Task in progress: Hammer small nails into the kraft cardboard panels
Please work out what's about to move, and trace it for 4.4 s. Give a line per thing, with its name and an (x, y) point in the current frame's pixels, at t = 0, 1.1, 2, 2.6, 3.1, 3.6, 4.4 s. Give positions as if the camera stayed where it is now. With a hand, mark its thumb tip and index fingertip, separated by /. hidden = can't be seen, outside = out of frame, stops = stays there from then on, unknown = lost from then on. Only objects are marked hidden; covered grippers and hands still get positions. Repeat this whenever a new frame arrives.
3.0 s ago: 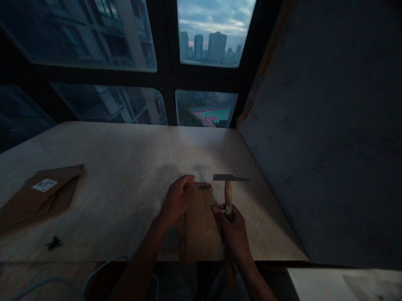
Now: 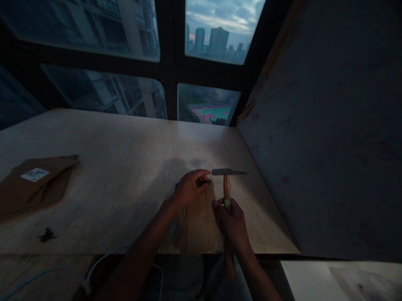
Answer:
wooden-handled hammer: (227, 191) (241, 196) hidden hidden (255, 220) (247, 212) (230, 199)
small black nail: hidden hidden hidden (24, 237) (156, 182) (194, 176) (200, 181)
left hand: (207, 184)/(212, 173) (182, 187)/(186, 170) (33, 249)/(50, 237) (25, 240)/(28, 241) (158, 187)/(157, 186) (194, 179)/(195, 179) (198, 182)/(202, 183)
right hand: (215, 201)/(219, 206) (228, 209)/(231, 211) unknown

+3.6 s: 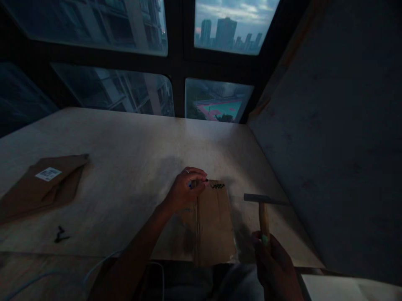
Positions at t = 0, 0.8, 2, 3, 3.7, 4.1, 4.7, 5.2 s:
wooden-handled hammer: (264, 220) (245, 206) (250, 195) (234, 189) (240, 194) (245, 197) (242, 194) (235, 192)
small black nail: (205, 180) (212, 185) (212, 186) (210, 186) hidden hidden hidden hidden
left hand: (206, 183)/(206, 183) (210, 186)/(214, 186) (210, 189)/(215, 188) (210, 189)/(213, 190) (209, 191)/(212, 188) (216, 191)/(219, 185) (213, 188)/(216, 188) (213, 190)/(214, 190)
right hand: (255, 233)/(253, 237) (232, 221)/(234, 224) (250, 212)/(244, 213) (241, 210)/(240, 216) (245, 213)/(247, 223) (248, 213)/(242, 219) (246, 212)/(242, 218) (245, 209)/(244, 216)

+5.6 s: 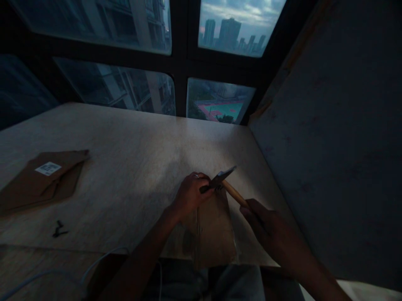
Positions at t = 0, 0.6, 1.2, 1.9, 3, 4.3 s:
wooden-handled hammer: (234, 193) (244, 191) (242, 199) (239, 198) (238, 198) hidden
left hand: (213, 190)/(213, 190) (217, 193)/(217, 186) (217, 191)/(222, 185) (217, 190)/(218, 188) (214, 197)/(216, 180) (51, 238)/(57, 231)
right hand: (242, 209)/(241, 217) (249, 208)/(250, 220) (229, 214)/(232, 215) (227, 212)/(229, 216) (226, 212)/(228, 215) unknown

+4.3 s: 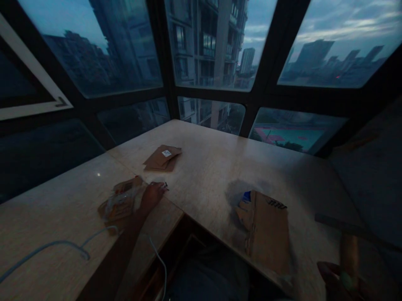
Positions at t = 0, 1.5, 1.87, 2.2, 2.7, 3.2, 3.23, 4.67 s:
wooden-handled hammer: hidden (350, 281) (342, 274) (336, 269) (341, 256) (307, 212) (306, 210) (310, 215)
small black nail: (166, 186) (263, 187) (262, 189) (266, 197) (265, 198) stops
left hand: (165, 188)/(166, 186) (267, 191)/(264, 187) (265, 192)/(264, 187) (267, 197)/(269, 189) (265, 197)/(267, 192) (265, 199)/(269, 196) (265, 199)/(269, 196) (266, 202)/(273, 191)

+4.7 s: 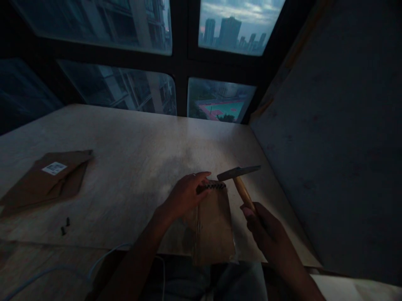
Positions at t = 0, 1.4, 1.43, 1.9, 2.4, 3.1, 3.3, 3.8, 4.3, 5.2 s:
wooden-handled hammer: (243, 191) hidden hidden hidden (254, 220) (261, 219) (258, 217) (254, 209) (239, 193) (236, 189)
small black nail: (63, 231) hidden hidden (57, 234) (106, 213) (200, 179) (203, 181) (205, 185) stops
left hand: (208, 191)/(212, 175) (51, 243)/(68, 227) (52, 242)/(68, 228) (50, 242)/(67, 229) (117, 211)/(121, 207) (202, 183)/(199, 171) (202, 183)/(202, 171) (202, 185)/(203, 176) (202, 187)/(203, 179) (202, 187)/(204, 181)

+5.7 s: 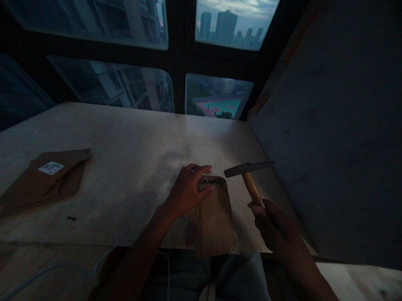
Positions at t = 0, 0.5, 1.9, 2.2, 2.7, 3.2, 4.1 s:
wooden-handled hammer: (252, 188) (261, 195) (244, 185) (243, 186) (241, 188) (235, 187) (227, 185)
left hand: (210, 186)/(213, 169) (218, 183)/(219, 168) (218, 185)/(220, 171) (212, 187)/(213, 167) (207, 187)/(207, 170) stops
right hand: (254, 208)/(249, 214) (264, 211)/(257, 221) (251, 203)/(252, 213) (249, 204)/(250, 214) (246, 205)/(248, 216) (242, 206)/(242, 215) (234, 202)/(234, 208)

